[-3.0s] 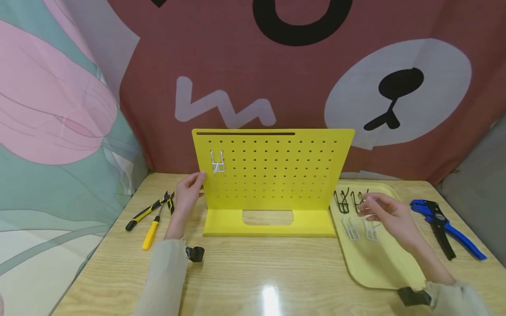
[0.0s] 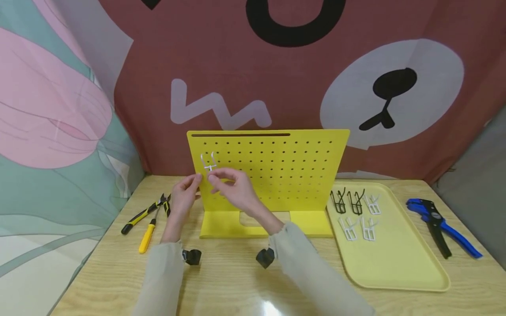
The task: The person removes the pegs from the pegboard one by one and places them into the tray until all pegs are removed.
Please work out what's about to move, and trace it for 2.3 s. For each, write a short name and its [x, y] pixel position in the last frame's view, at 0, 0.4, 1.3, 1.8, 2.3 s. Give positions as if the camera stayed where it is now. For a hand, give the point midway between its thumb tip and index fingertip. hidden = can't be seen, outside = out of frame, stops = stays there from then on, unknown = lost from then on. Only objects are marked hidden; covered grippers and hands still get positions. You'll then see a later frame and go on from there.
white wire peg hook: [210, 164] [216, 191] [276, 201] [319, 205] [383, 212]
right hand: [210, 177] [224, 187] [283, 195] [331, 198] [392, 204]

